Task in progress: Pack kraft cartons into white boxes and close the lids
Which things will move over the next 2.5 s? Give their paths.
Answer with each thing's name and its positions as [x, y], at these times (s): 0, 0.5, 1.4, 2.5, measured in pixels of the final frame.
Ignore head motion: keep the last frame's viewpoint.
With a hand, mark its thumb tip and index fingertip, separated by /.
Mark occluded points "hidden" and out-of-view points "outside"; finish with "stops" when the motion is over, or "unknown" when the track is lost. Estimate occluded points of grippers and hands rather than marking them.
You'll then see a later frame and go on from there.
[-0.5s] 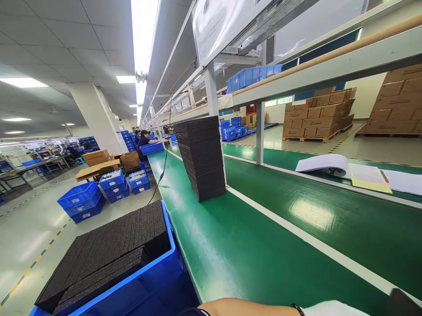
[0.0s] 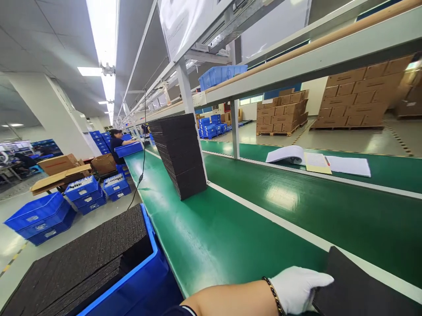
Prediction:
black foam sheet: [366, 291] outside outside outside
left hand: [333, 278]/[340, 281] [337, 280]/[346, 291] [341, 282]/[348, 295] [342, 281]/[348, 295]

